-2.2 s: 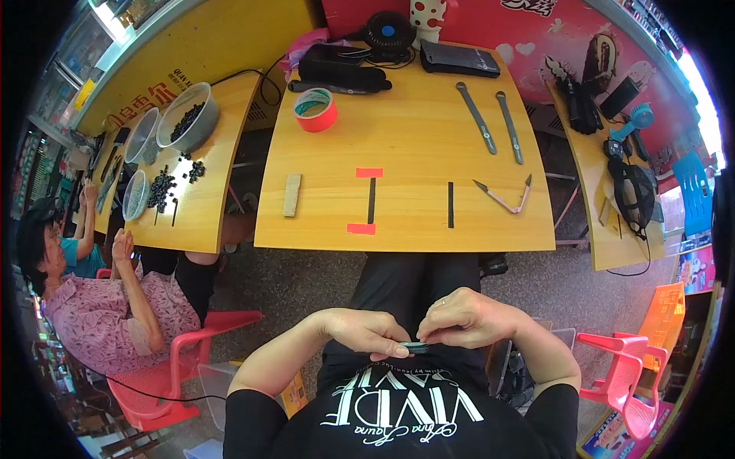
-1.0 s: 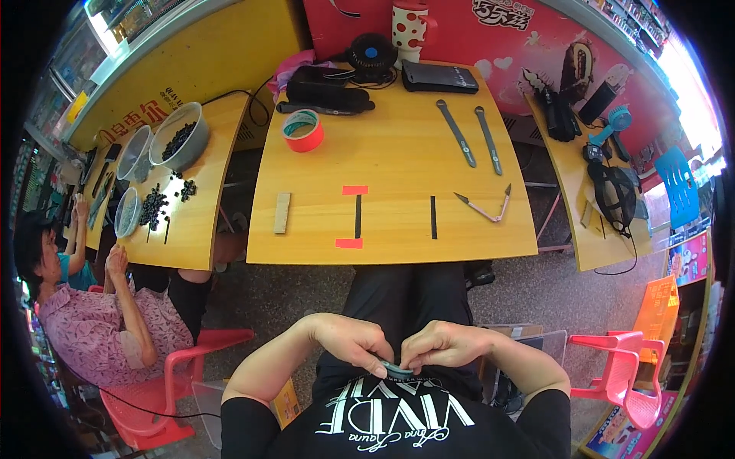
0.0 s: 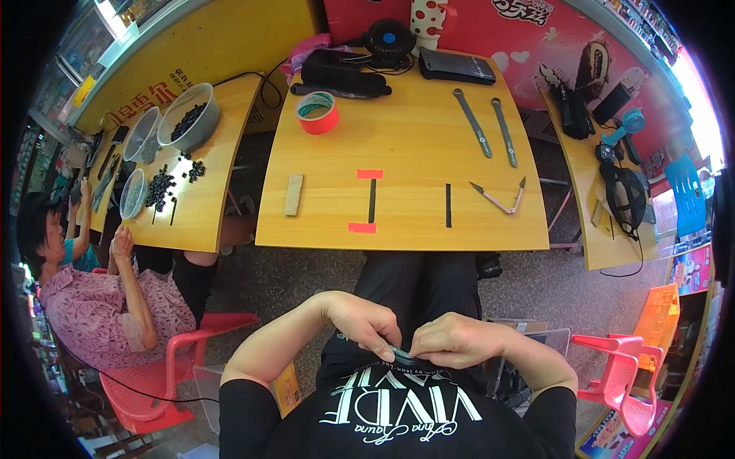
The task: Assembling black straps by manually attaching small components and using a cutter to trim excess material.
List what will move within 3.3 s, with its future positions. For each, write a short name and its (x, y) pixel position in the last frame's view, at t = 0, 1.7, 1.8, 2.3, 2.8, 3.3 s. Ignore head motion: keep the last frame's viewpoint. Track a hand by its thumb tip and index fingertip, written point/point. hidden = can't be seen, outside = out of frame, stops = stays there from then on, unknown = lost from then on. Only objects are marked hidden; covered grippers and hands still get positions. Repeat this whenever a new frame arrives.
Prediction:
gray strap with round logo: (403, 355) hidden hidden hidden (486, 279) (445, 87)
black strap: (404, 361) (424, 266) (421, 272) (464, 275) (273, 205) (205, 193)
left hand: (392, 363)/(385, 360) (401, 317)/(408, 303) (406, 308)/(417, 289) (390, 301)/(406, 281) (221, 223)/(224, 206) (245, 237)/(244, 226)
right hand: (428, 363)/(418, 356) (420, 337)/(414, 330) (414, 341)/(406, 335) (416, 324)/(419, 317) (568, 310)/(576, 307) (488, 120)/(486, 104)

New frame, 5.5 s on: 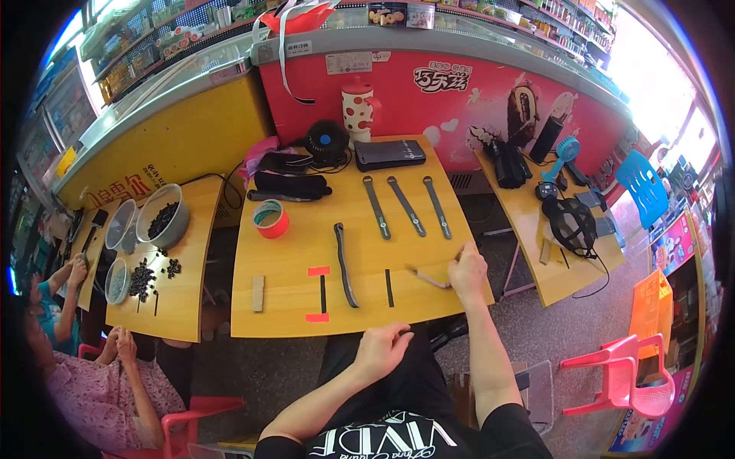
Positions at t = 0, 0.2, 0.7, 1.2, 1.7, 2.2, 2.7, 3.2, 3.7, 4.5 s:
pink thread snips: (440, 282) (437, 293) (423, 309) (395, 328) (391, 329) (391, 332) (383, 336) (381, 340) (383, 344) (376, 347)
left hand: (406, 330)/(402, 324) (421, 329)/(419, 321) (412, 305)/(417, 310) (384, 321)/(383, 319) (387, 346)/(388, 341) (390, 348)/(394, 342) (388, 354)/(390, 350) (385, 358)/(389, 354) (384, 361)/(387, 354) (364, 347)/(373, 346)
right hand: (457, 260)/(464, 250) (453, 269)/(462, 256) (452, 292)/(450, 289) (421, 308)/(418, 319) (395, 318)/(407, 327) (392, 318)/(397, 331) (379, 322)/(385, 336) (380, 325)/(386, 340) (387, 327)/(392, 343) (397, 348)/(389, 331)

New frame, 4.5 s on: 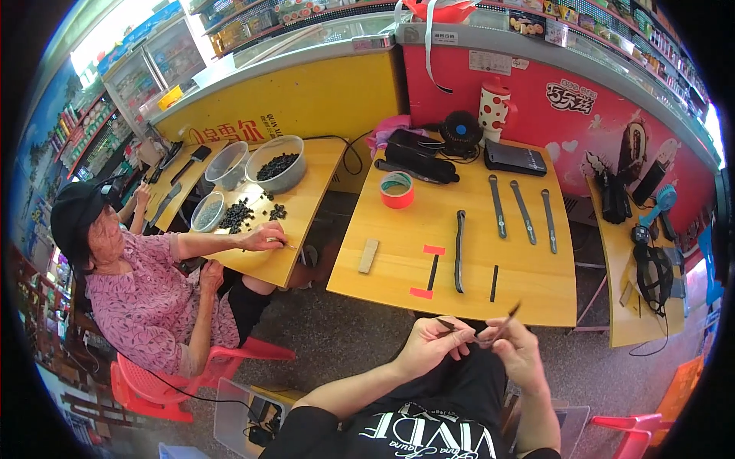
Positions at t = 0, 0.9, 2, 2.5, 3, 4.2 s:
pink thread snips: (480, 335) (459, 310) (442, 337) (442, 348) (447, 351) hidden
left hand: (466, 333)/(473, 335) (444, 319)/(456, 323) (437, 318)/(450, 330) (438, 325)/(448, 340) (444, 335)/(452, 347) (466, 355)/(469, 343)
right hand: (492, 342)/(490, 325) (473, 330)/(476, 316) (441, 350)/(443, 353) (436, 362)/(447, 367) (440, 365)/(449, 368) (476, 352)/(470, 325)

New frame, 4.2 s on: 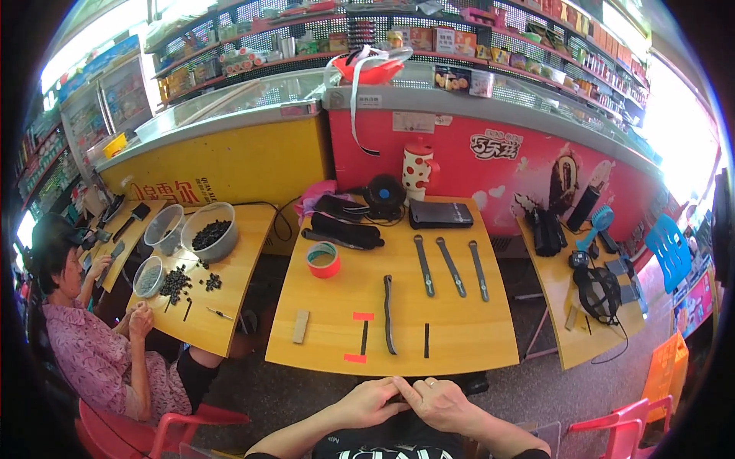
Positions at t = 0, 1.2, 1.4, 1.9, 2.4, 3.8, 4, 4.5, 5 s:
black strap: (388, 314) (388, 314) (388, 314) (388, 314) (388, 314) (400, 386) (393, 385) (388, 389) (387, 389)
pink thread snips: hidden hidden (411, 361) (467, 336) (469, 320) stops
thin metal pick tool: (219, 313) (219, 313) (219, 313) (223, 317) (271, 278) (417, 367) (413, 371) (403, 392) (400, 392)
left hand: (405, 406)/(407, 394) (400, 387)/(396, 375) (343, 365)/(342, 358) (212, 315)/(217, 306) (255, 289)/(257, 289) (393, 400)/(392, 385) (388, 398)/(395, 394) (388, 402)/(393, 386) (389, 403)/(391, 386)
right hand: (416, 401)/(404, 378) (405, 390)/(394, 366) (417, 372)/(411, 353) (459, 343)/(465, 332) (469, 328)/(474, 315) (415, 375)/(401, 375) (418, 379)/(403, 379) (409, 403)/(408, 399) (414, 410)/(412, 391)

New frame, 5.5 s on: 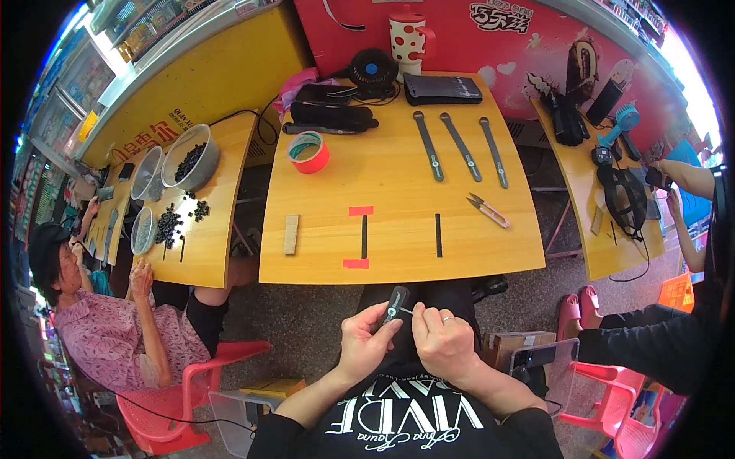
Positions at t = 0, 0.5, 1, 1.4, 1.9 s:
black strap: (394, 305) (403, 309) (402, 337) (403, 310) (403, 310)
thin metal pick tool: (409, 312) (419, 307) (422, 312) stops
left hand: (401, 323)/(401, 305) (406, 322)/(402, 302) (393, 349)/(396, 332) (407, 325)/(409, 314) (406, 324)/(404, 314)
right hand: (425, 330)/(423, 307) (431, 319)/(430, 298) (593, 250)/(592, 240) (433, 322)/(435, 319) (442, 327)/(439, 312)

